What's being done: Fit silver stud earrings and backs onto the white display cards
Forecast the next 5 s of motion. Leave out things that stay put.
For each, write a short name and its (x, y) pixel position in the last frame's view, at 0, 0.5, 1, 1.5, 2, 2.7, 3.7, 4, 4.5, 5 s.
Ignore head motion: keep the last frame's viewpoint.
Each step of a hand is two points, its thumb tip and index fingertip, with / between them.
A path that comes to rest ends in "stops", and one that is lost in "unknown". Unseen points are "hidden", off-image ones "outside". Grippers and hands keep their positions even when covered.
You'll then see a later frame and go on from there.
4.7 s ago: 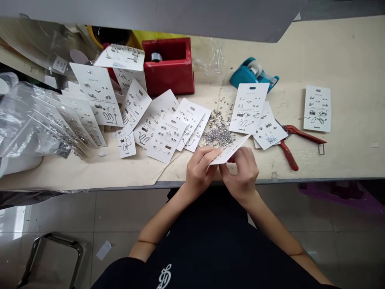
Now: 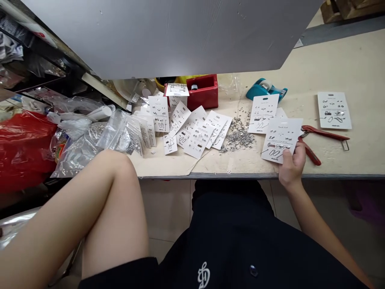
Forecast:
white Stack Lab earring card: (282, 140) (283, 141) (281, 141) (264, 123) (260, 111) stops
white card with silver studs: hidden (135, 132) (134, 133) (187, 116) (236, 105) (239, 116) (237, 119) (237, 119) (234, 122) (233, 123)
right hand: (286, 146)/(285, 141) (286, 147)/(286, 141) (284, 145)/(285, 143) (267, 129)/(276, 123) (256, 88)/(250, 87) (242, 110)/(240, 114) (241, 114)/(239, 116) (240, 116)/(238, 119) (238, 118)/(238, 125) (237, 119)/(236, 124)

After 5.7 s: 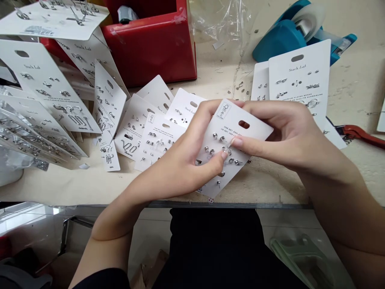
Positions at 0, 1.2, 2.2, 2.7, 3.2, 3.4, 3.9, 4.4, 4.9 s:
white card with silver studs: (226, 147) (221, 115) (218, 123) (221, 123) (222, 122) (225, 118) (221, 122) (217, 130) (219, 142)
strip of clear tape: hidden hidden hidden (222, 132) (216, 125) (211, 125) (217, 127) (221, 131) (228, 133)
left hand: (227, 151)/(248, 108) (217, 127)/(229, 120) (217, 128)/(220, 132) (217, 128)/(216, 134) (207, 123)/(209, 132) (205, 121)/(209, 128) (241, 147)/(238, 93) unknown
right hand: (224, 151)/(237, 145) (237, 121)/(227, 123) (233, 130)/(232, 142) (230, 134)/(232, 137) (237, 121)/(231, 121) (242, 119)/(236, 110) (238, 122)/(229, 117) (231, 126)/(235, 137) (226, 132)/(236, 135)

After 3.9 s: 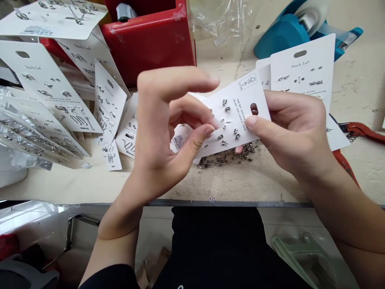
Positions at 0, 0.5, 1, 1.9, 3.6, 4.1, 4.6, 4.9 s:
white card with silver studs: (221, 120) (218, 129) (220, 141) (222, 143) (231, 143) (231, 182) (232, 187) (233, 185)
strip of clear tape: (218, 126) (221, 130) (229, 131) (233, 125) hidden (269, 195) (249, 192) (251, 190)
right hand: (239, 121)/(230, 115) (232, 125)/(236, 136) (227, 130)/(237, 133) (230, 128)/(249, 132) unknown

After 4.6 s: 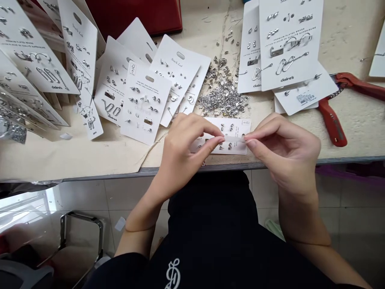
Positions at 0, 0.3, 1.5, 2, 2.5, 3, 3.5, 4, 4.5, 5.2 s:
white card with silver studs: (218, 136) (219, 136) (220, 134) (221, 135) (221, 135) (228, 136) (233, 135) (220, 134) stops
strip of clear tape: (235, 140) (237, 139) (234, 132) (230, 134) (229, 136) (230, 136) hidden hidden hidden hidden
left hand: (226, 138)/(221, 139) (229, 134)/(227, 131) (220, 130)/(222, 132) (221, 133)/(220, 133) (221, 133)/(218, 134) (212, 131)/(218, 134) (223, 130)/(222, 132) (209, 137)/(213, 139) (209, 150)/(223, 138) (211, 149)/(222, 138)
right hand: (245, 139)/(247, 141) (245, 140)/(247, 140) (248, 132)/(254, 117) (239, 133)/(243, 138) (238, 135)/(242, 141) (236, 135)/(242, 139) (240, 133)/(242, 138) (247, 138)/(243, 135) (244, 146)/(231, 136) (243, 147)/(227, 141)

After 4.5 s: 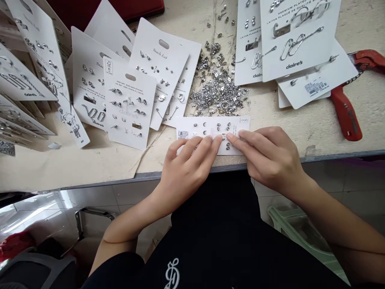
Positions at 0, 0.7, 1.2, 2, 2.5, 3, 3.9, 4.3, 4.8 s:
white card with silver studs: (213, 134) (213, 133) (213, 133) (214, 136) (213, 136) (213, 136) (213, 136) (212, 137) (212, 144)
left hand: (205, 152)/(220, 139) (208, 152)/(219, 139) (205, 150)/(220, 136) (189, 151)/(193, 135) (204, 160)/(196, 115) (195, 155)/(198, 137) (183, 150)/(192, 137) (184, 139)/(187, 118) (183, 143)/(180, 146)
right hand: (244, 146)/(228, 138) (242, 148)/(224, 143) (249, 141)/(229, 135) (252, 147)/(229, 142) (252, 145)/(227, 140) (247, 143)/(225, 139) (247, 143)/(224, 140) (248, 144)/(228, 140) (247, 147)/(253, 124)

